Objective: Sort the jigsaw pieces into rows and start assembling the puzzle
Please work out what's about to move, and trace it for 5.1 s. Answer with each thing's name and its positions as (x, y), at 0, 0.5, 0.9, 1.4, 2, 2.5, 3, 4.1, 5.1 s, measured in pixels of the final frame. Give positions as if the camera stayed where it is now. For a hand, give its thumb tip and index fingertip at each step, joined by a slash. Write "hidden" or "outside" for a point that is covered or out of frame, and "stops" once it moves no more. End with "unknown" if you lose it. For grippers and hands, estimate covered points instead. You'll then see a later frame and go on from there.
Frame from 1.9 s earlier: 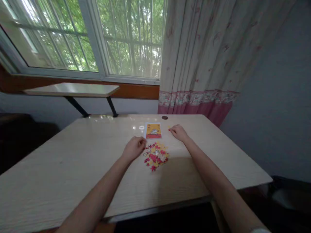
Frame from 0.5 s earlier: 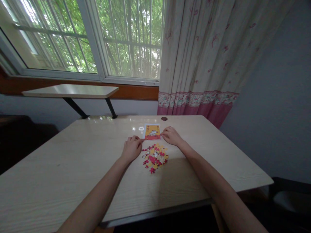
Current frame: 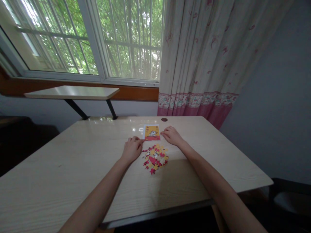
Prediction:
red and white jigsaw piece: hidden hidden (145, 149) (155, 144) (156, 145) (168, 135) (174, 144) (173, 144) hidden
red and white jigsaw piece: hidden hidden hidden hidden hidden hidden hidden (148, 148) (154, 142)
left hand: (141, 144)/(144, 141) (144, 148)/(146, 149) (144, 150)/(144, 152) (155, 147)/(153, 145) (155, 147)/(154, 146) (144, 143)/(146, 142) (143, 146)/(146, 145) (147, 148)/(149, 147) (153, 144)/(154, 140)
right hand: (163, 134)/(161, 134) (165, 147)/(162, 146) (164, 148)/(161, 148) (159, 146)/(158, 143) (159, 149)/(158, 145) (172, 138)/(170, 134) (177, 146)/(175, 143) (176, 145)/(174, 145) (160, 147)/(157, 143)

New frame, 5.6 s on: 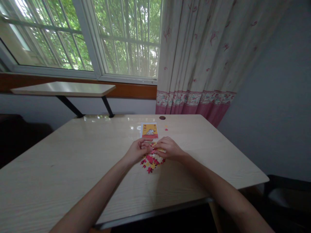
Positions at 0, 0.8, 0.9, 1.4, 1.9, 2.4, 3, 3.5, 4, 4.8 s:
red and white jigsaw piece: (153, 146) (164, 137) (165, 136) (178, 141) (176, 142) (176, 142) (176, 142) (176, 142) (176, 143) hidden
white jigsaw piece with red marks: hidden hidden hidden hidden hidden hidden hidden (147, 151) (147, 150) (153, 146)
left hand: (153, 149)/(153, 141) (143, 139)/(142, 141) (143, 140)/(142, 141) (142, 140)/(142, 142) (142, 141)/(142, 143) (146, 149)/(146, 149) (145, 153)/(147, 152) (146, 152)/(149, 151) (147, 152)/(148, 151) (155, 148)/(156, 142)
right hand: (155, 152)/(154, 149) (167, 139)/(166, 136) (168, 138)/(167, 134) (179, 141)/(178, 140) (179, 143)/(177, 142) (177, 143)/(176, 142) (177, 142)/(176, 142) (178, 141)/(176, 141) (178, 141)/(176, 142) (165, 146)/(162, 143)

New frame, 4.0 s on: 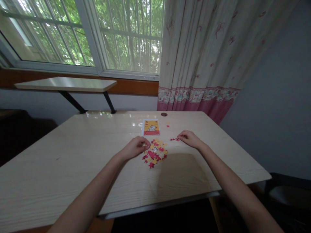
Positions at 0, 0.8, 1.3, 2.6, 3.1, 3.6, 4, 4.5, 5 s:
white jigsaw piece with red marks: (149, 146) (155, 142) (158, 145) (174, 119) (183, 138) stops
yellow jigsaw piece with red spot: hidden hidden hidden hidden hidden hidden hidden (147, 144) (153, 138)
left hand: (148, 147)/(150, 147) (157, 144)/(157, 138) (158, 145)/(158, 137) (142, 142)/(145, 141) (143, 142)/(146, 142) (144, 142)/(146, 142) (146, 144)/(148, 142) (147, 146)/(148, 146) unknown
right hand: (179, 137)/(178, 138) (166, 142)/(164, 140) (160, 148)/(159, 143) (175, 121)/(174, 116) (184, 140)/(182, 138) (183, 141)/(182, 137) (184, 140)/(182, 138) (182, 136)/(181, 135) (159, 141)/(156, 138)

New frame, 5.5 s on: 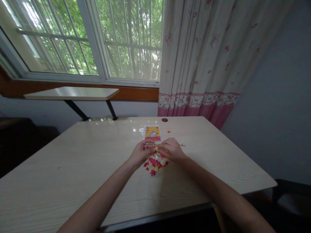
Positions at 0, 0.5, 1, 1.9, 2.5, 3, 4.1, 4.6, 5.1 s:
yellow jigsaw piece with red spot: (156, 148) (157, 147) (176, 132) (176, 125) (173, 128) stops
left hand: (157, 150)/(154, 143) (156, 149)/(154, 143) (145, 148)/(147, 148) (145, 148)/(147, 149) (145, 148)/(147, 149) (145, 148)/(147, 149) (150, 150)/(154, 148) (148, 150)/(152, 147) (145, 152)/(147, 150)
right hand: (158, 151)/(157, 147) (160, 148)/(159, 145) (178, 134)/(176, 131) (178, 125)/(178, 124) (174, 129)/(175, 128) (174, 129)/(175, 127) (166, 149)/(163, 148) (161, 152)/(157, 147) (153, 165)/(152, 150)

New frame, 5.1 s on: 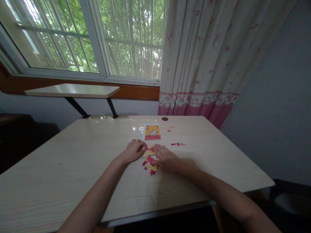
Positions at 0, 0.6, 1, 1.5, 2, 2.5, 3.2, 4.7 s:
red and yellow jigsaw piece: (145, 148) (146, 147) (147, 143) (157, 147) (158, 149) (157, 147) (170, 138) (173, 131)
left hand: (144, 150)/(147, 148) (143, 150)/(144, 149) (147, 145)/(147, 145) (156, 147)/(153, 143) (158, 148)/(156, 147) (157, 147)/(155, 142) unknown
right hand: (152, 164)/(152, 149) (152, 164)/(149, 150) (152, 163)/(150, 150) (158, 151)/(156, 145) (157, 152)/(160, 149) (157, 151)/(158, 146) (171, 140)/(171, 136) (174, 132)/(173, 130)

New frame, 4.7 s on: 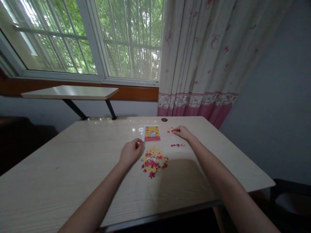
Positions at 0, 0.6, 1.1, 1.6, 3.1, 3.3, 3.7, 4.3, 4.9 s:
yellow jigsaw piece: hidden hidden (152, 151) (152, 145) (176, 132) (177, 130) stops
left hand: (142, 144)/(142, 145) (144, 145)/(145, 146) (151, 153)/(153, 151) (154, 145)/(152, 145) (146, 148)/(147, 149) stops
right hand: (173, 133)/(172, 131) (170, 138)/(168, 138) (160, 159)/(158, 156) (162, 150)/(159, 146) (178, 135)/(176, 131) (179, 132)/(178, 129) (179, 128)/(179, 127) (178, 129)/(178, 127) (165, 146)/(163, 145)

